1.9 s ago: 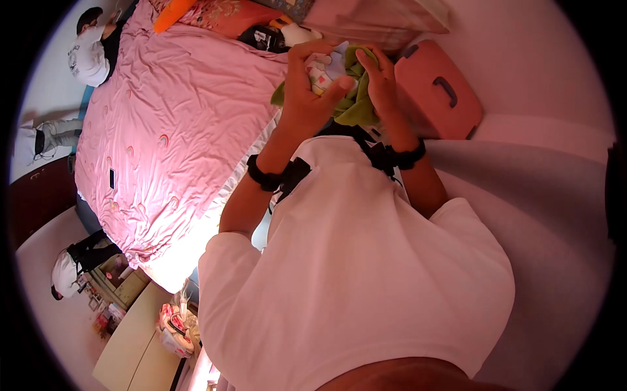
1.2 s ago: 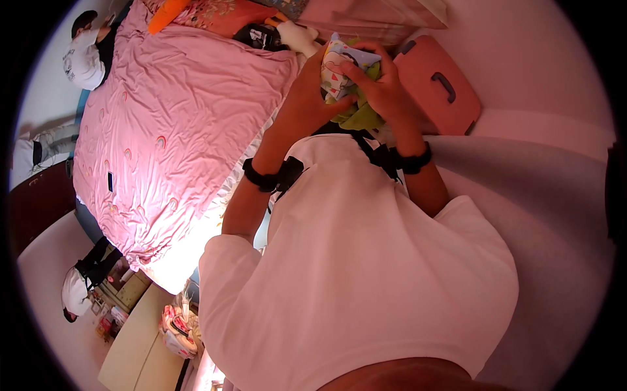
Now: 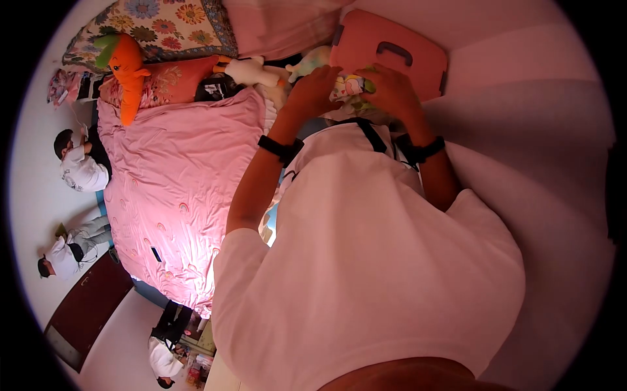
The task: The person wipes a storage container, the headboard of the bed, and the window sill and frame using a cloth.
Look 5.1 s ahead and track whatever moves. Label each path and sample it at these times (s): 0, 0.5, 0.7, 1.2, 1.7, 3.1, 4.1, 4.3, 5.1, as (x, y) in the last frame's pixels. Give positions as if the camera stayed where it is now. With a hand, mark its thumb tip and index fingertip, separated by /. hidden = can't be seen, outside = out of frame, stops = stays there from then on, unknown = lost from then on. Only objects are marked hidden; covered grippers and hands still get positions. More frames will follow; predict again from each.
green cloth: (369, 88) (382, 84) (386, 81) (438, 23) (432, 19) (373, 15) (377, 26) (365, 35) (383, 49)
small patterned soft packet: (349, 86) (362, 75) (374, 60) (406, 35) (398, 21) outside (318, 15) (293, 41) (317, 76)
left hand: (340, 98)/(341, 69) (346, 82)/(340, 70) (350, 68)/(342, 57) (400, 24)/(384, 12) (384, 8)/outside outside outside (283, 21)/(295, 22) (317, 65)/(315, 52)
right hand: (362, 90)/(358, 68) (379, 79)/(377, 62) (392, 70)/(388, 53) (407, 52)/(427, 25) (426, 41)/(424, 12) (362, 16)/(372, 15) (384, 10)/(394, 0) (372, 47)/(375, 36) (363, 64)/(368, 45)

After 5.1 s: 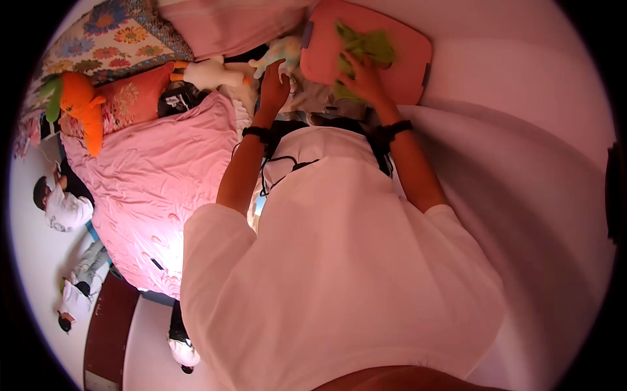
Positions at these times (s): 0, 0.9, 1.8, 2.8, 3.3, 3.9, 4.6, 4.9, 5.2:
green cloth: (362, 53) (362, 24) (406, 70) (380, 58) (394, 64) (332, 65) (384, 77) (392, 81) (383, 76)
left hand: (287, 73)/(283, 58) (331, 77)/(319, 41) (251, 34)/(278, 25) (364, 61)/(370, 48) (395, 79)/(391, 45) (325, 84)/(326, 58) (373, 99)/(387, 77) (379, 97)/(390, 82) (378, 93)/(387, 80)
right hand: (340, 72)/(344, 48) (336, 34)/(341, 20) (387, 72)/(397, 60) (403, 85)/(413, 71) (400, 104)/(407, 100) (395, 109)/(403, 107) (393, 101)/(392, 96) (393, 107)/(396, 100) (381, 98)/(394, 85)

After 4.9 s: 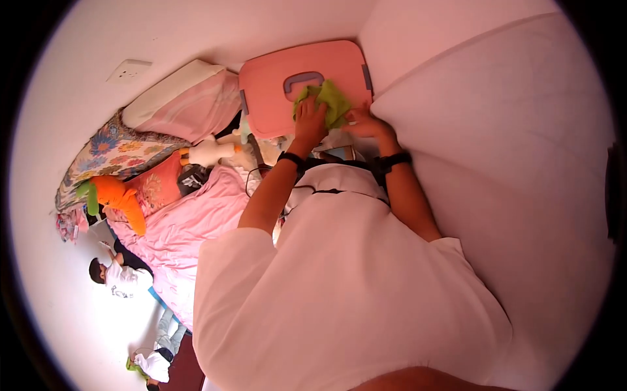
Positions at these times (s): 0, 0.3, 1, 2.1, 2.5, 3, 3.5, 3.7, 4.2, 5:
green cloth: (326, 103) (312, 105) (346, 100) (318, 101) (290, 114) (275, 123) (232, 139) (215, 172) (148, 194) (78, 165)
left hand: (323, 123)/(322, 105) (320, 120)/(319, 105) (366, 120)/(349, 89) (323, 108)/(308, 88) (264, 128)/(253, 112) (274, 130)/(251, 119) (224, 166)/(224, 154) (202, 169)/(197, 157) (153, 204)/(153, 188) (74, 169)/(68, 172)
right hand: (339, 127)/(344, 117) (315, 127)/(325, 108) (341, 100)/(349, 90) (344, 112)/(350, 91) (310, 144)/(302, 112) (307, 142)/(298, 115) (262, 142)/(264, 128) (208, 176)/(213, 167) (119, 182)/(129, 187) (73, 172)/(76, 166)

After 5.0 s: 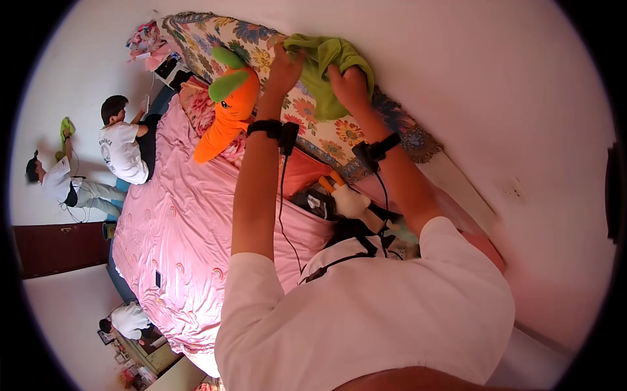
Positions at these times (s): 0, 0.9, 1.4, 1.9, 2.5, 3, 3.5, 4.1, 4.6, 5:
green cloth: (327, 68) (375, 102) (358, 82) (297, 46) (345, 73) (422, 145) (465, 238) (395, 142) (301, 54) (297, 55)
left hand: (312, 60)/(294, 41) (371, 125)/(365, 100) (325, 62)/(315, 52) (285, 36)/(274, 30) (363, 85)/(338, 60) (436, 172)/(440, 148) (452, 243)/(463, 242) (368, 155)/(368, 140) (265, 56)/(266, 55) (289, 56)/(296, 62)
right hand: (323, 65)/(329, 67) (376, 126)/(381, 111) (352, 114)/(362, 104) (297, 67)/(306, 69) (334, 105)/(342, 91) (409, 169)/(421, 159) (442, 238)/(452, 233) (396, 154)/(404, 137) (308, 72)/(309, 58) (308, 78)/(308, 67)

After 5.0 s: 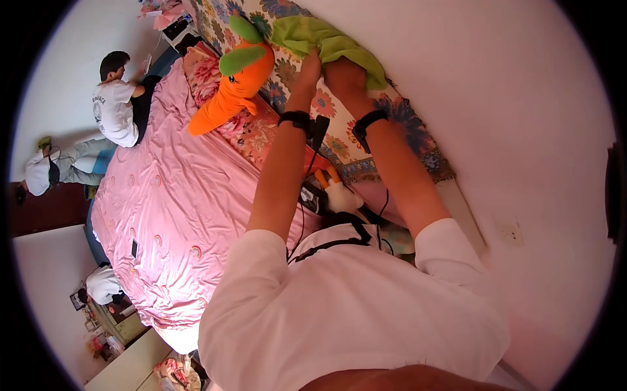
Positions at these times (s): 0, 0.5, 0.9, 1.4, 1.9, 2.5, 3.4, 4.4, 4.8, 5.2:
green cloth: (325, 43) (370, 98) (412, 159) (413, 148) (333, 58) (319, 35) (428, 162) (403, 113) (441, 173) (444, 194)
left hand: (317, 42)/(321, 49) (366, 117)/(361, 109) (405, 180)/(400, 167) (407, 186)/(399, 151) (333, 83)/(319, 74) (331, 56)/(308, 53) (411, 187)/(412, 182) (389, 118)/(395, 106) (434, 164)/(437, 146) (435, 181)/(436, 165)
right hand: (332, 70)/(334, 58) (367, 116)/(373, 99) (410, 181)/(422, 167) (401, 156)/(414, 143) (333, 73)/(335, 58) (313, 50)/(312, 38) (418, 164)/(430, 154) (388, 128)/(390, 118) (434, 187)/(441, 180) (448, 210)/(455, 205)

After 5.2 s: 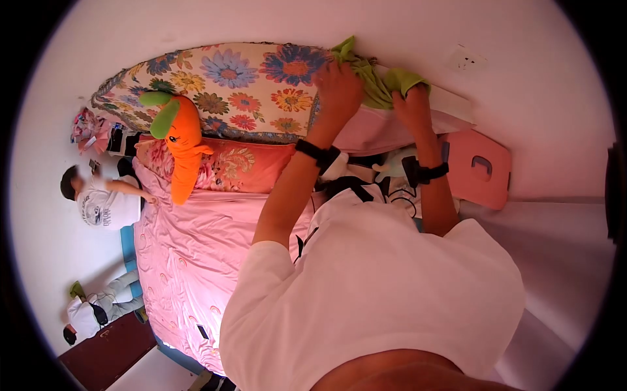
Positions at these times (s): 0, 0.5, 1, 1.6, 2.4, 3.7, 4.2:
green cloth: (376, 80) (332, 73) (324, 82) (327, 82) (310, 63) (281, 58) (312, 61)
left hand: (357, 76)/(346, 64) (308, 86)/(305, 93) outside outside outside (306, 43)/(306, 50) (308, 76)/(307, 79)
right hand: (395, 90)/(398, 81) (317, 81)/(324, 60) (315, 74)/(319, 55) (321, 70)/(326, 57) (294, 50)/(295, 33) (289, 57)/(289, 38) (292, 44)/(306, 30)

